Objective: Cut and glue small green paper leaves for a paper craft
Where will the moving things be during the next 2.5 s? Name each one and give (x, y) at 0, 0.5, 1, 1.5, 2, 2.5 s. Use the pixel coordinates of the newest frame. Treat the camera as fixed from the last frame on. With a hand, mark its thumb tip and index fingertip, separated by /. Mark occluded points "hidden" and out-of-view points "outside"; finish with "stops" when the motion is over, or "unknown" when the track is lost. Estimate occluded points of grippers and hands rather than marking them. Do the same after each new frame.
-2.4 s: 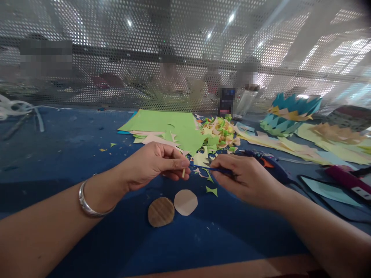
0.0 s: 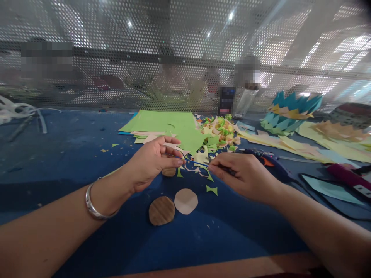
thin blue stick tool: (205, 165) (203, 174) (203, 174) (203, 174) hidden hidden
narrow pale yellow paper strip: (175, 150) (167, 141) (174, 145) (188, 159) (191, 159) (191, 162)
left hand: (187, 162)/(181, 143) (179, 151)/(173, 137) (187, 155)/(178, 141) (193, 162)/(181, 146) (199, 169)/(189, 155) (195, 167)/(189, 159)
right hand: (211, 168)/(215, 176) (213, 172)/(218, 179) (206, 165)/(206, 169) (193, 162)/(191, 164) (196, 162)/(194, 164) (197, 164)/(195, 167)

